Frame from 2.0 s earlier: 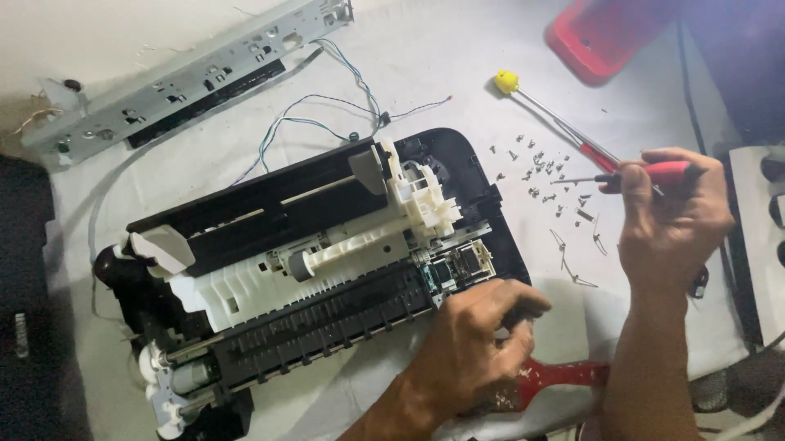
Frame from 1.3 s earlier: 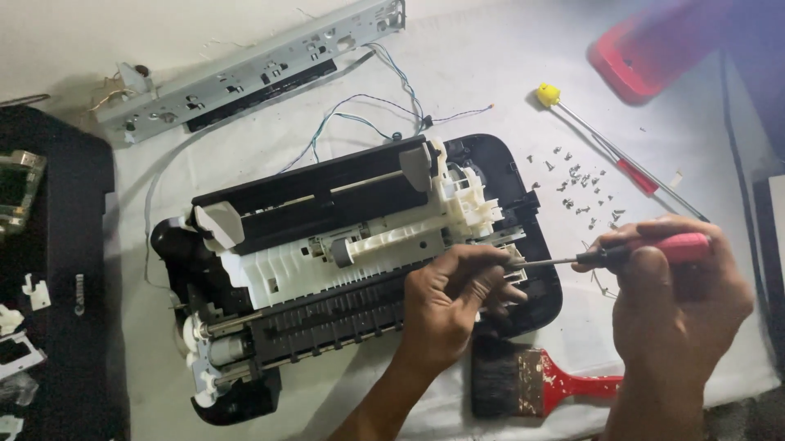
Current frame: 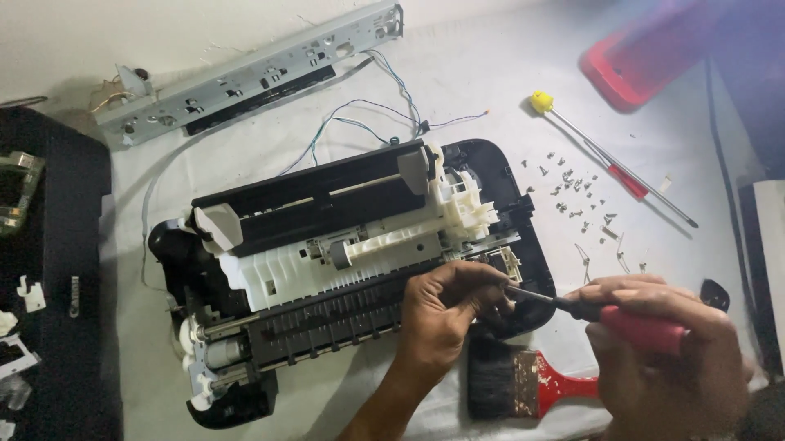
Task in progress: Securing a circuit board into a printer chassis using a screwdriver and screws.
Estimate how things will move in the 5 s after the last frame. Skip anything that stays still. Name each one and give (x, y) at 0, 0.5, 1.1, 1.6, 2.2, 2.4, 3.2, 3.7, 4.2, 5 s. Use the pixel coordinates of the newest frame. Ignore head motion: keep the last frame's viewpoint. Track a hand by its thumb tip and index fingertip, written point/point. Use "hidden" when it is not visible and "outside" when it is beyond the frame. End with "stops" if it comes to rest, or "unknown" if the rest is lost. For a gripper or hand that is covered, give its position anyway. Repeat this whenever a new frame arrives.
red and black handled screwdriver: (597, 314) (589, 318) (572, 294) (554, 280) (540, 283) (531, 290) (535, 302) (538, 289) (534, 297) (526, 288)
left hand: (506, 292)/(506, 279) (509, 294)/(513, 284) (484, 286)/(491, 262) (483, 288)/(496, 264) (486, 292)/(499, 265) (533, 304)/(529, 280) (522, 299)/(516, 298) (514, 288)/(515, 290) (506, 289)/(508, 295) (517, 300)/(515, 293)
right hand: (591, 315)/(634, 296) (586, 337)/(616, 285) (554, 294)/(575, 277) (532, 285)/(544, 263) (518, 292)/(530, 272) (515, 302)/(542, 279) (506, 305)/(564, 316) (511, 295)/(564, 307) (535, 320)/(529, 300) (501, 324)/(555, 264)

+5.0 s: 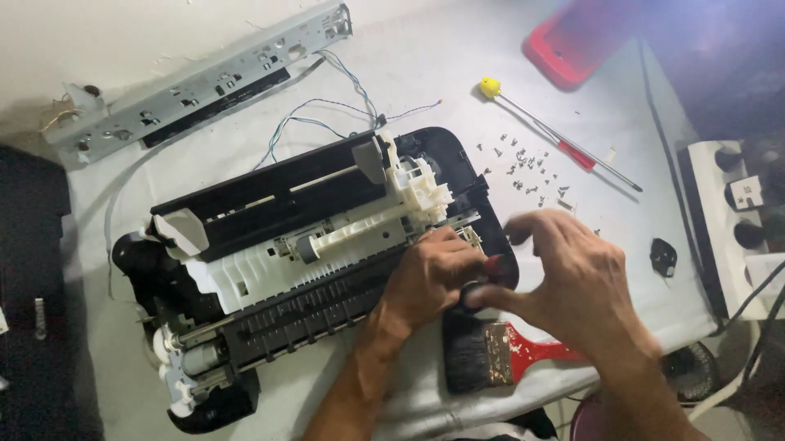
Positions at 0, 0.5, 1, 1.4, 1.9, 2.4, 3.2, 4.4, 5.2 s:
red and black handled screwdriver: (491, 266) (496, 275) (503, 281) (499, 268) (494, 275) (481, 277) (479, 264) hidden hidden
left hand: (487, 279)/(483, 272) (494, 284)/(489, 277) (491, 275)/(490, 275) (480, 273)/(486, 270) (483, 280)/(478, 278) (479, 281)/(474, 283) (481, 263)/(467, 286) (492, 280)/(478, 270) (483, 263)/(465, 281)
right hand: (468, 301)/(513, 239) (472, 310)/(511, 249) (502, 310)/(507, 228) (506, 314)/(501, 239) (489, 290)/(487, 266) (527, 298)/(489, 290) (502, 247)/(488, 258) (497, 258)/(479, 268) (487, 248)/(479, 269)

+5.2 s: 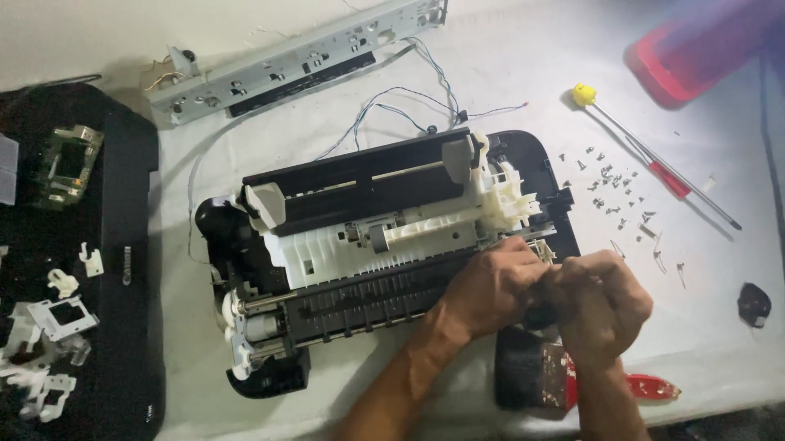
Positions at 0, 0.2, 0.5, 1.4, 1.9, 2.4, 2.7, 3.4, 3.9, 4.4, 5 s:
red and black handled screwdriver: hidden hidden hidden hidden (564, 293) (656, 301) (623, 286) (598, 286) (599, 290) (598, 286) (592, 284)
left hand: (554, 280)/(531, 295) (559, 281)/(536, 298) (560, 298)/(528, 297) (533, 281)/(532, 293) (552, 293)/(563, 280) (409, 240)/(409, 223) (410, 241)/(409, 221) (392, 238)/(403, 227) (398, 242)/(405, 229) (398, 240)/(404, 226) (415, 240)/(409, 219)
right hand: (576, 268)/(564, 288) (569, 317)/(544, 323) (579, 265)/(575, 281) (588, 307)/(571, 302) (576, 307)/(595, 291) (660, 318)/(665, 289) (620, 301)/(631, 275) (587, 288)/(598, 271) (607, 288)/(614, 268) (594, 290)/(603, 271) (575, 288)/(585, 265)

